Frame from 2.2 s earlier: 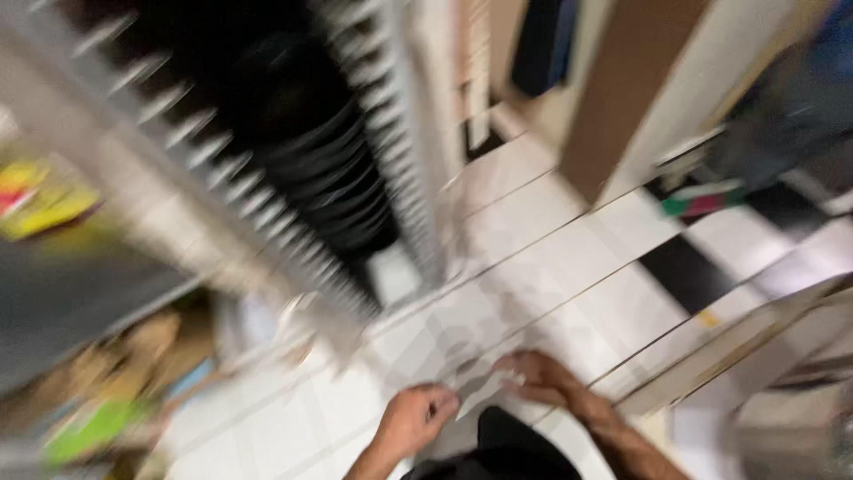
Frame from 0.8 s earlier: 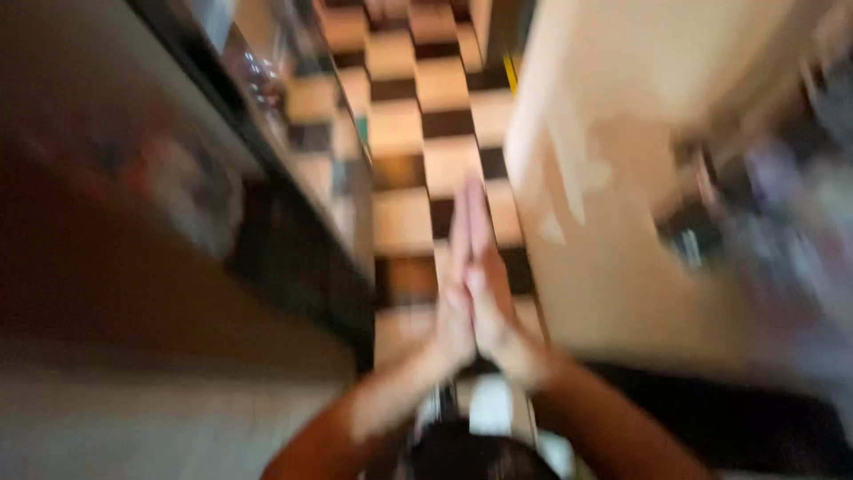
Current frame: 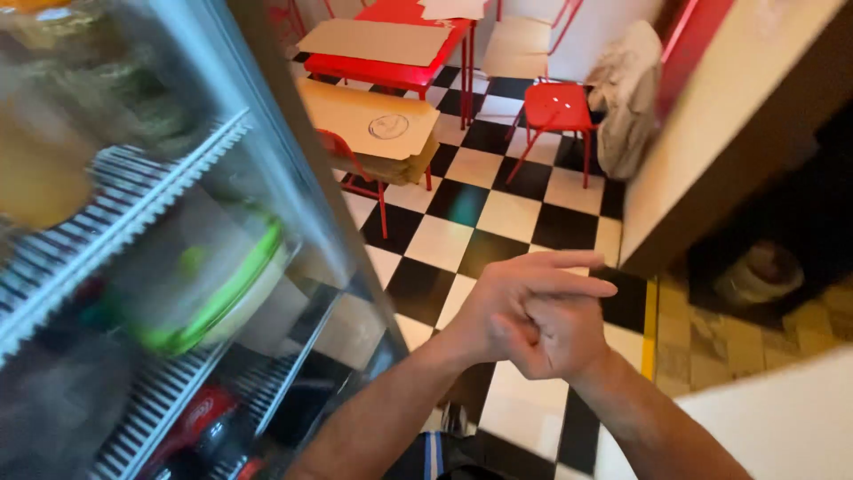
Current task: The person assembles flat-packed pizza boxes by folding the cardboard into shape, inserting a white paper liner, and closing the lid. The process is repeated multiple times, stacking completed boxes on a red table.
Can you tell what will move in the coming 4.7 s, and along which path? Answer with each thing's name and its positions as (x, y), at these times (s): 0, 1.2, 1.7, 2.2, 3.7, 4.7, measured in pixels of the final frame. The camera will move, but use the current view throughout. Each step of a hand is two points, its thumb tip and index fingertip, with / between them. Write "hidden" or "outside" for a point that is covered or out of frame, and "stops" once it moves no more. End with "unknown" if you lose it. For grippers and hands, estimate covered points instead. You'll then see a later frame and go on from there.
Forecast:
stack of flat pizza boxes with printed logo: (363, 120) (363, 120) (347, 118) (354, 122) (345, 141) (345, 141)
stack of flat brown cardboard blanks: (376, 41) (376, 41) (376, 41) (376, 41) (331, 8) (378, 0)
left hand: (573, 314)/(598, 286) (390, 145)/(379, 161) (375, 155)/(365, 166) (367, 147)/(362, 162) outside outside/(373, 10)
right hand: (492, 327)/(520, 332) (436, 98)/(429, 97) (392, 118)/(401, 119) (397, 118)/(407, 113) outside outside/(440, 3)

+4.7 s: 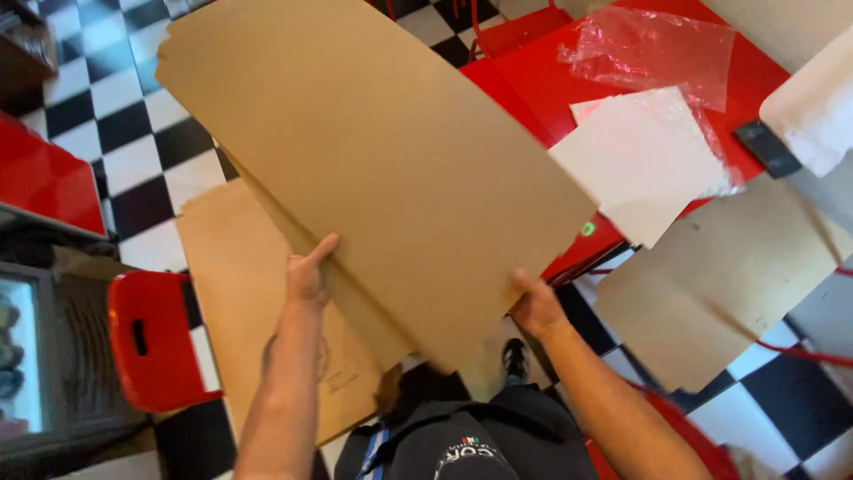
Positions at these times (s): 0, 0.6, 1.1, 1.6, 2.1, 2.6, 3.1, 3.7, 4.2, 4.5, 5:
stack of flat brown cardboard blanks: (380, 180) (449, 180) (413, 163) (383, 230) stops
cardboard pizza box with logo: hidden hidden hidden (420, 210) (414, 202) (431, 235) (440, 235) (440, 235) (434, 226) stops
left hand: (333, 243)/(316, 233) (378, 244)/(363, 241) (391, 269)/(367, 266) (382, 261)/(370, 260) (390, 261)/(371, 237) (393, 326)/(404, 311) (414, 310)/(419, 300) (434, 334)/(423, 294) (422, 300)/(416, 288) (432, 305)/(431, 291) (435, 312)/(446, 299)
right hand: (510, 284)/(499, 260) (533, 219)/(528, 210) (500, 225)/(517, 205) (507, 218)/(522, 207) (491, 221)/(483, 194) (539, 255)/(525, 251) (529, 261)/(508, 255) (535, 279)/(506, 251) (514, 248)/(510, 236) (507, 251)/(501, 235) (509, 271)/(507, 267)

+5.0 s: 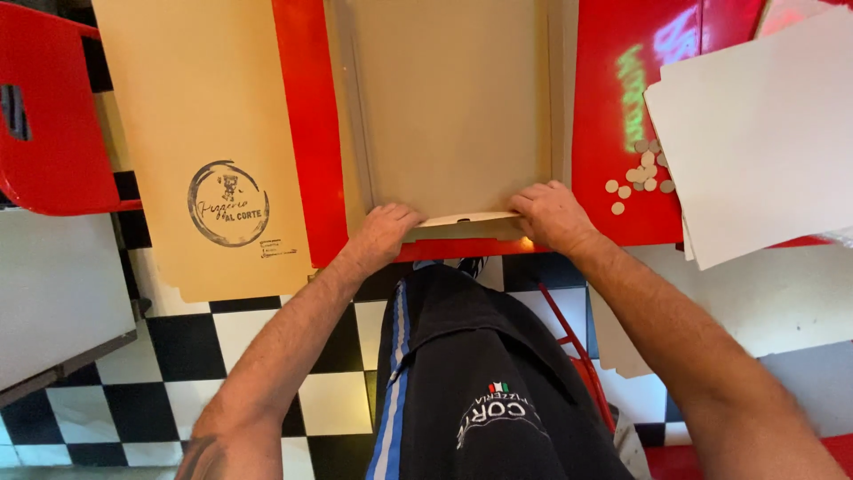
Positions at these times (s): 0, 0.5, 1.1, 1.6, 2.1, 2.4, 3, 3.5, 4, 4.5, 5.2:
cardboard pizza box with logo: (456, 87) (447, 84) (418, 6) outside stops
white paper liner sheet: (762, 140) (762, 140) (762, 140) (762, 140) (762, 140) (771, 139) (783, 144) (831, 139) outside (460, 105) (437, 106)
left hand: (397, 233)/(418, 221) (401, 232)/(389, 223) (392, 224)/(396, 219) (640, 237)/(640, 223) (746, 265)/(757, 241) (743, 263)/(748, 240) (748, 265)/(756, 241) (780, 230)/(766, 224) (665, 34)/outside (365, 184)/(362, 186) (375, 195)/(358, 196)
right hand: (514, 221)/(514, 214) (506, 224)/(514, 213) (611, 156)/(609, 161) (742, 266)/(726, 265) (736, 261)/(723, 254) (737, 257)/(721, 251) (732, 257)/(719, 253) (742, 257)/(726, 256) (765, 150)/(761, 127) (565, 139)/(571, 145) (530, 144)/(549, 148)

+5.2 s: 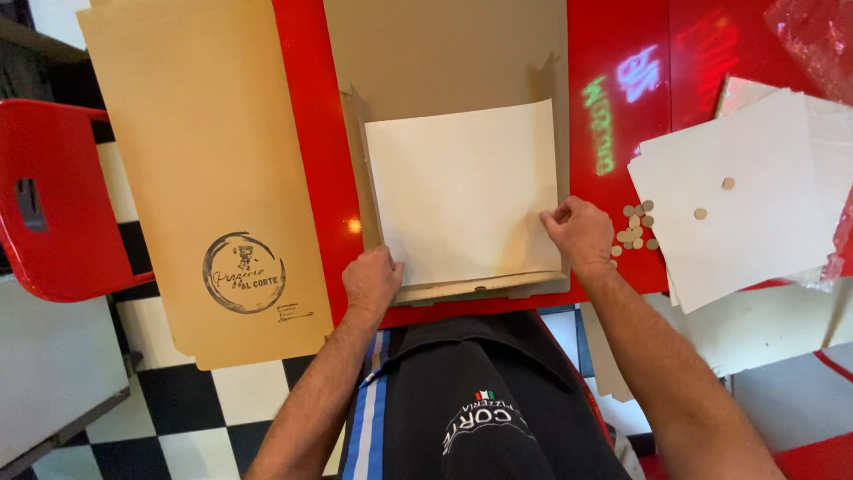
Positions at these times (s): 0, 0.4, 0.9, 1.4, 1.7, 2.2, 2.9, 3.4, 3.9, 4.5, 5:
cardboard pizza box with logo: (453, 93) (455, 97) (454, 99) (453, 109) (451, 123) (463, 147) (485, 261) (487, 206) (504, 274) (469, 226) (461, 209)
left hand: (402, 267)/(386, 268) (366, 106)/(352, 96) (386, 110)/(373, 115) (361, 66)/(338, 31) (358, 77)/(346, 76) (380, 172)/(370, 150) (364, 164)/(345, 140) (358, 174)/(354, 153) (354, 334)/(362, 297) (407, 347)/(390, 254) (402, 313)/(386, 255)
right hand: (542, 217)/(559, 220) (540, 84)/(551, 68) (525, 79)/(533, 64) (531, 44)/(543, 15) (536, 46)/(531, 37) (535, 139)/(536, 114) (559, 144)/(565, 117) (600, 152)/(587, 128) (621, 311)/(620, 265) (554, 350)/(548, 241) (540, 305)/(541, 246)

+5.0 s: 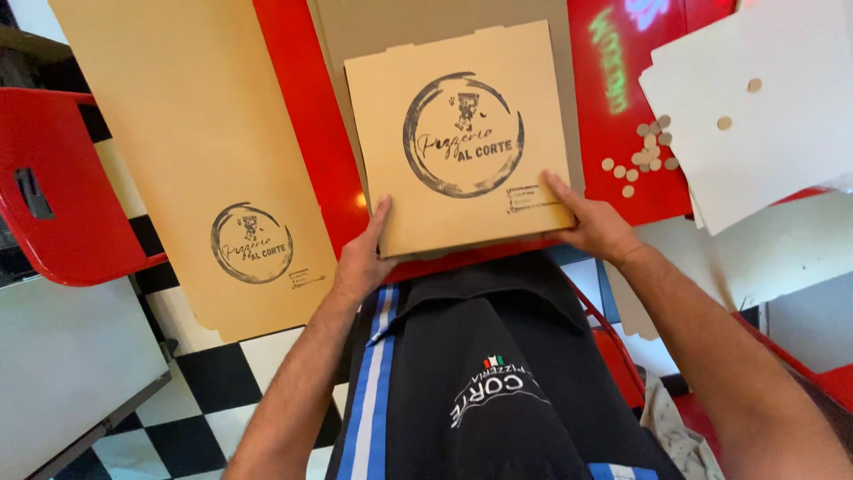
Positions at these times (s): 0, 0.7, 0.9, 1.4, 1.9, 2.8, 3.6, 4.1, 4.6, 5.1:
cardboard pizza box with logo: (460, 140) (468, 143) (515, 80) outside outside stops
cardboard pizza box with logo: (426, 20) (426, 20) (426, 20) (426, 20) (403, 48) (448, 38) (435, 89) (439, 115) (439, 120) (442, 122)
left hand: (408, 255)/(384, 194) (387, 224)/(375, 207) (414, 179)/(404, 156) (414, 179)/(397, 170) (389, 178)/(347, 169) (366, 174)/(344, 166) (367, 214)/(383, 187) (361, 239)/(378, 215) (372, 242)/(384, 227) (402, 281)/(398, 229)
right hand: (552, 234)/(548, 170) (550, 192)/(549, 191) (625, 127)/(634, 127) outside outside (568, 128)/(589, 107) (579, 174)/(544, 140) (568, 203)/(553, 191) (548, 209)/(530, 202) (549, 216)/(528, 200)

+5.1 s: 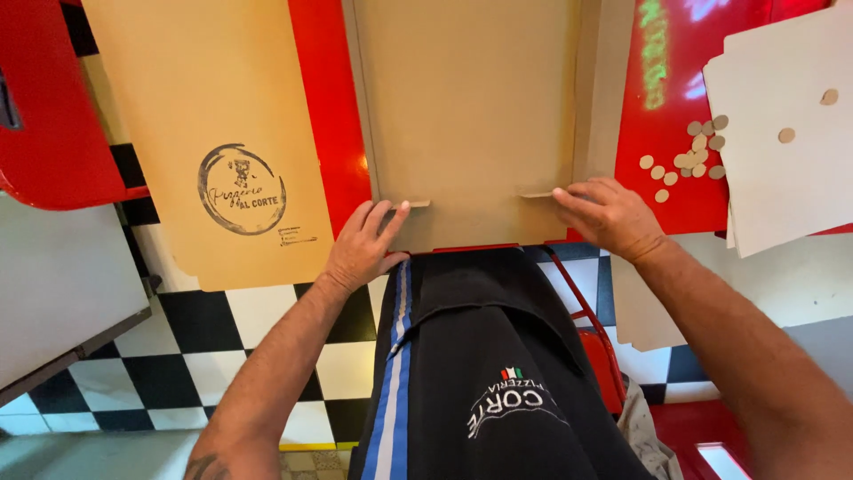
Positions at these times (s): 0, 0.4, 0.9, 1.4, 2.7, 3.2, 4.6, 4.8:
cardboard pizza box with logo: (469, 87) (465, 81) (464, 62) (462, 54) outside outside outside outside
white paper liner sheet: (793, 131) (793, 131) (793, 131) (793, 131) (793, 131) (793, 131) (825, 121) outside
left hand: (401, 259)/(405, 201) (395, 248)/(403, 200) (405, 205)/(405, 180) (411, 215)/(417, 199) (420, 218)/(429, 210) (589, 223)/(600, 201) outside/(841, 217) outside
right hand: (575, 211)/(556, 190) (563, 248)/(553, 188) (562, 192)/(566, 168) (532, 200)/(534, 193) (520, 189)/(521, 182) (747, 198)/(741, 211) (793, 245)/(777, 243) (799, 243)/(792, 253)

